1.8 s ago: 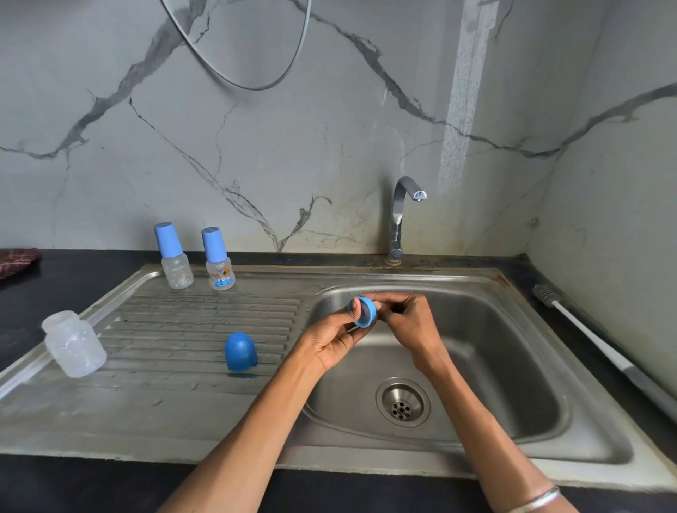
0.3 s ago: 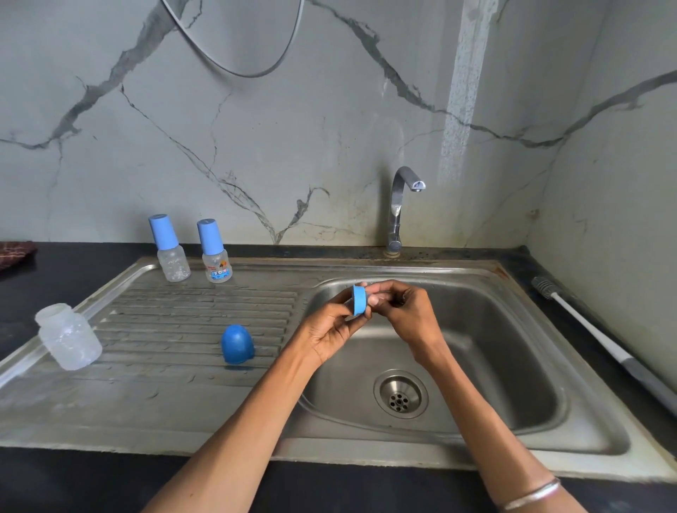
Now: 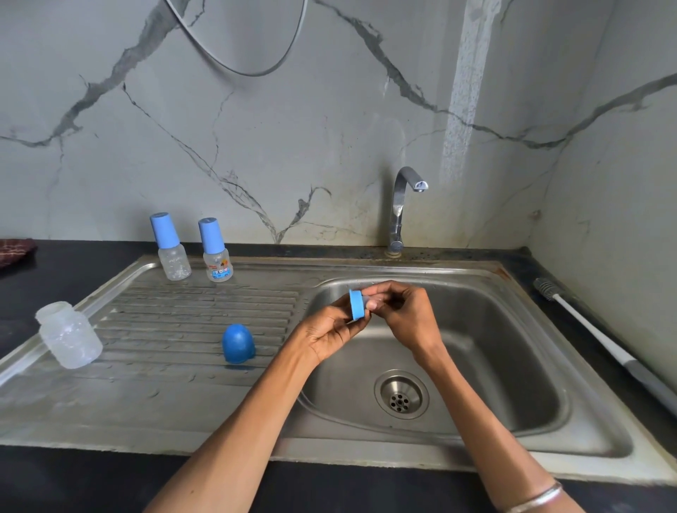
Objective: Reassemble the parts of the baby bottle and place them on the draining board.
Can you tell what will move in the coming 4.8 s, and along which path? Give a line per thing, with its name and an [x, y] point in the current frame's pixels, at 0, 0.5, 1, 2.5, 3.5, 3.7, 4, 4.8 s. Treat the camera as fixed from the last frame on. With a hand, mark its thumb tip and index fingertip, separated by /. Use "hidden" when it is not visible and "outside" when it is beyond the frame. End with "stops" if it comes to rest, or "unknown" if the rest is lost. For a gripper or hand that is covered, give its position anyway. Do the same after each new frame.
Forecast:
blue collar ring with clear teat: [358, 305] [360, 297] [360, 301] [355, 301] [225, 301] [153, 307] [93, 313] [265, 283]
clear baby bottle body: [70, 336] [70, 336] [70, 336] [70, 336] [70, 336] [70, 336] [60, 331] [244, 297]
left hand: [366, 314]/[373, 295] [366, 307]/[374, 294] [366, 313]/[373, 292] [360, 309]/[368, 294] [126, 318]/[144, 290] [51, 325]/[23, 300] [90, 344]/[30, 320] [247, 320]/[242, 276]
right hand: [367, 305]/[363, 293] [369, 305]/[367, 289] [365, 304]/[366, 289] [363, 303]/[360, 289] [221, 310]/[228, 285] [152, 317]/[156, 294] [88, 322]/[98, 297] [263, 289]/[264, 270]

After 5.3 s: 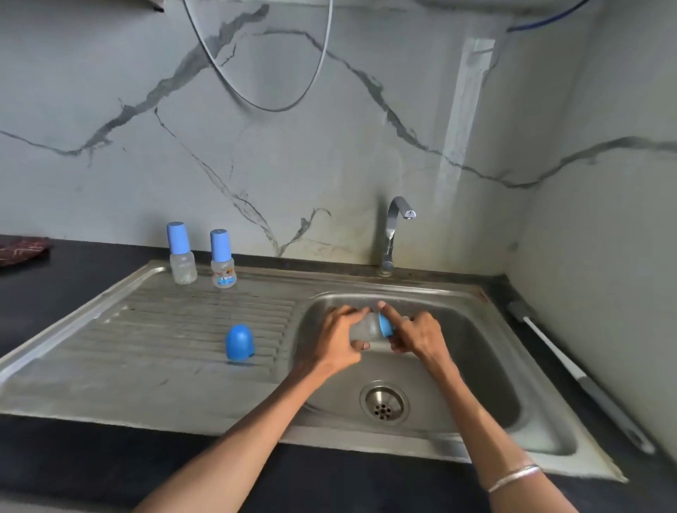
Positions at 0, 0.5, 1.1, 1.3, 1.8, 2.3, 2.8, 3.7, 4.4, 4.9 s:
blue collar ring with clear teat: [385, 325] [372, 307] [377, 304] [377, 307] [375, 303] [374, 308] [367, 300] [225, 277] [330, 293] [369, 306]
clear baby bottle body: [366, 327] [352, 318] [357, 315] [356, 314] [354, 313] [354, 315] [347, 311] [205, 300] [310, 308] [351, 315]
blue dome bottle cap: [239, 343] [239, 343] [239, 343] [239, 343] [239, 343] [239, 343] [239, 343] [241, 344] [359, 277] [382, 303]
left hand: [368, 346]/[365, 310] [360, 333]/[352, 302] [364, 331]/[358, 295] [360, 330]/[358, 296] [362, 330]/[358, 295] [358, 331]/[358, 296] [354, 325]/[350, 294] [221, 311]/[208, 276] [321, 324]/[315, 294] [358, 329]/[355, 299]
right hand: [381, 302]/[390, 339] [370, 314]/[373, 308] [376, 310]/[377, 298] [371, 300]/[376, 307] [370, 312]/[375, 294] [366, 307]/[374, 308] [365, 308]/[370, 305] [228, 355]/[237, 330] [353, 270]/[359, 267] [375, 300]/[379, 297]

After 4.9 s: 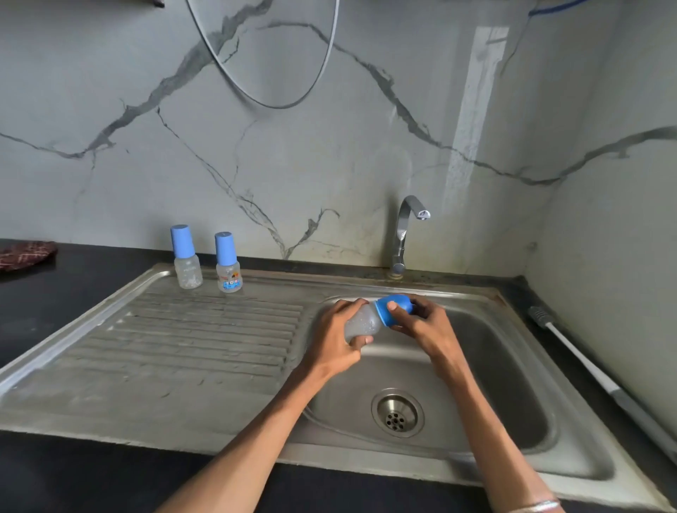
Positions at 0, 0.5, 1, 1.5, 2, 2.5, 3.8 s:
blue collar ring with clear teat: [382, 312] [379, 324] [379, 309] [382, 321] [377, 310] [355, 308] [273, 262]
clear baby bottle body: [363, 322] [361, 326] [360, 319] [363, 326] [360, 320] [345, 322] [273, 279]
blue dome bottle cap: [396, 309] [393, 321] [392, 304] [396, 319] [391, 305] [366, 300] [273, 251]
left hand: [370, 337]/[366, 304] [363, 345]/[363, 309] [373, 334]/[367, 307] [366, 343]/[364, 309] [368, 333]/[363, 300] [358, 336]/[347, 308] [286, 286]/[267, 272]
right hand: [389, 307]/[392, 302] [385, 305]/[388, 323] [390, 294]/[388, 295] [382, 311]/[387, 315] [379, 302]/[379, 308] [355, 305]/[363, 307] [316, 296]/[315, 289]

